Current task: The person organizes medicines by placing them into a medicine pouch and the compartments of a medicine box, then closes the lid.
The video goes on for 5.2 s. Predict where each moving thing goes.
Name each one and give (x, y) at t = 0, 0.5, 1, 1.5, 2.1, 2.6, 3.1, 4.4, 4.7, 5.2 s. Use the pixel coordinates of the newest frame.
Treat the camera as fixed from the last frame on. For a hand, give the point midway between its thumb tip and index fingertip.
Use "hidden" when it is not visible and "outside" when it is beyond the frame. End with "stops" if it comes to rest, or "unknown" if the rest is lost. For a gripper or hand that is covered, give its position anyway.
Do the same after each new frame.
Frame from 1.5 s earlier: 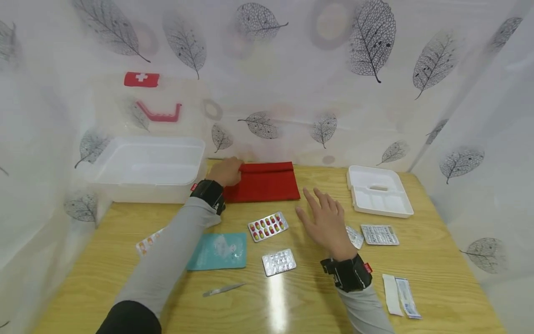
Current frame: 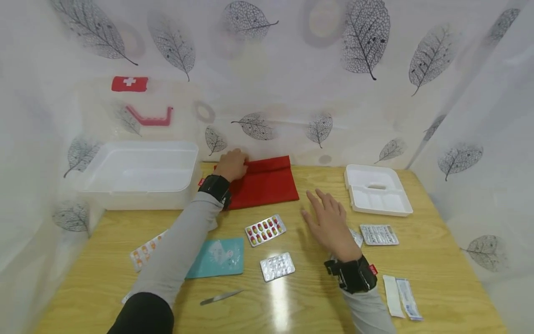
red fabric medicine pouch: (257, 183) (259, 180) (242, 196) (230, 219) (220, 223) (215, 222) (217, 227) (208, 218) (205, 215) (203, 213)
left hand: (246, 165) (250, 164) (235, 179) (218, 208) (214, 208) (211, 204) (202, 203) (189, 196) (187, 194) (184, 191)
right hand: (305, 202) (304, 202) (302, 204) (300, 204) (298, 204) (295, 205) (285, 221) (273, 264) stops

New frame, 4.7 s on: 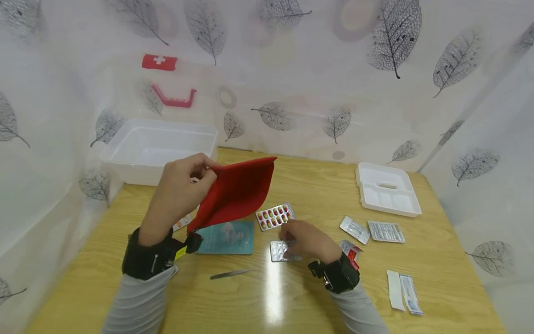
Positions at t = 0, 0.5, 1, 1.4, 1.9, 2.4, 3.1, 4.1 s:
silver tablet blister pack: (285, 250) (286, 249) (285, 248) (287, 243) (273, 214) (241, 212) (234, 211) (227, 204)
left hand: (214, 172) (211, 170) (208, 168) (211, 170) (216, 173) (225, 179) (224, 179) (210, 172)
right hand: (285, 250) (287, 249) (290, 242) (290, 238) (271, 219) (249, 212) (245, 211) (282, 199)

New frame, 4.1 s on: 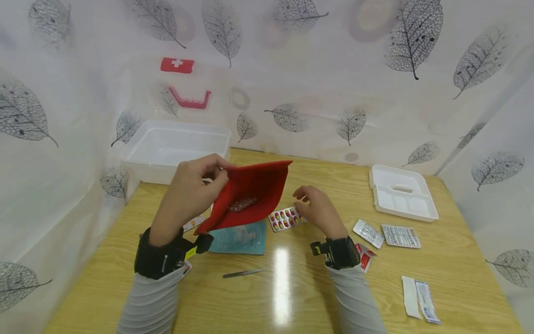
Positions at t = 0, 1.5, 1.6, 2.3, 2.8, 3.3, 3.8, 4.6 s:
blister pack of red and yellow capsules: (286, 218) (287, 216) (287, 217) (291, 207) (271, 209) (257, 207) (252, 211) (250, 214)
left hand: (226, 172) (227, 172) (226, 171) (227, 172) (233, 175) (239, 179) stops
right hand: (295, 200) (294, 213) (294, 213) (299, 203) (283, 202) (274, 202) (263, 209) (260, 230)

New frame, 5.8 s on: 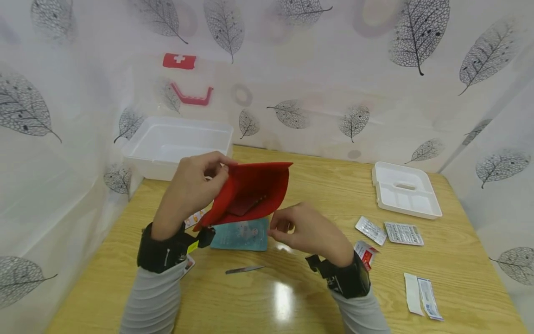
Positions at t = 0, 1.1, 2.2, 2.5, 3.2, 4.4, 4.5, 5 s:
teal flat packet: (239, 235) (239, 234) (247, 235) (258, 234) (282, 223) (252, 210) (251, 211) (249, 216)
left hand: (229, 168) (229, 166) (228, 167) (228, 168) (230, 169) (240, 172) (241, 173) (245, 177)
right hand: (269, 233) (257, 227) (266, 226) (273, 227) (297, 215) (270, 205) stops

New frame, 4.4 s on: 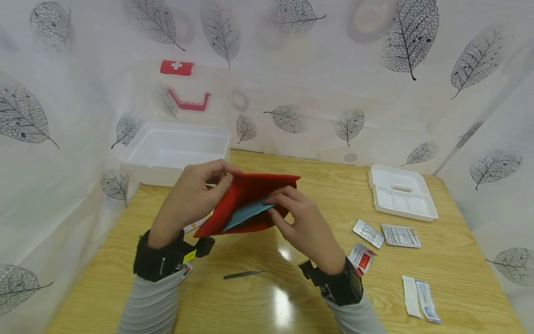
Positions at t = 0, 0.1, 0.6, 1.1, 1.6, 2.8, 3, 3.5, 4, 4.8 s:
red fabric medicine pouch: (246, 200) (246, 201) (246, 205) (245, 205) (242, 201) (233, 189) stops
teal flat packet: (248, 213) (246, 214) (245, 219) (242, 219) (243, 211) (235, 201) stops
slim metal tweezers: (242, 274) (242, 274) (242, 274) (242, 274) (242, 274) (240, 275) (240, 272) (245, 264) (269, 238) (246, 209)
left hand: (236, 176) (237, 177) (241, 181) (238, 178) (230, 174) (211, 162) (210, 161) (210, 160) (212, 161) (214, 164)
right hand: (267, 209) (266, 208) (267, 209) (265, 211) (247, 258) (249, 273) (250, 271) (253, 262) (268, 241) (257, 207)

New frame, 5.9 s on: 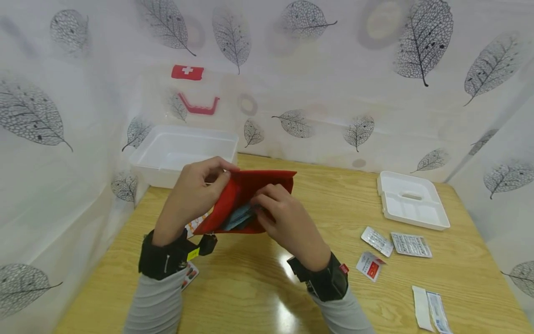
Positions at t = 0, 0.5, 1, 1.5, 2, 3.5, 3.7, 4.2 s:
red fabric medicine pouch: (243, 199) (244, 197) (241, 192) (234, 188) (231, 184) (229, 181) (233, 184) (242, 188)
teal flat packet: (239, 216) (242, 209) (243, 203) (237, 199) (233, 194) (231, 193) (234, 194) (244, 199)
small white gauze packet: hidden hidden hidden hidden (227, 218) (312, 202) (323, 197) (292, 192)
left hand: (232, 173) (227, 170) (221, 165) (213, 161) (208, 157) (207, 158) (213, 159) (224, 163)
right hand: (253, 209) (267, 204) (250, 244) (247, 245) (243, 228) (317, 191) (331, 188) (306, 190)

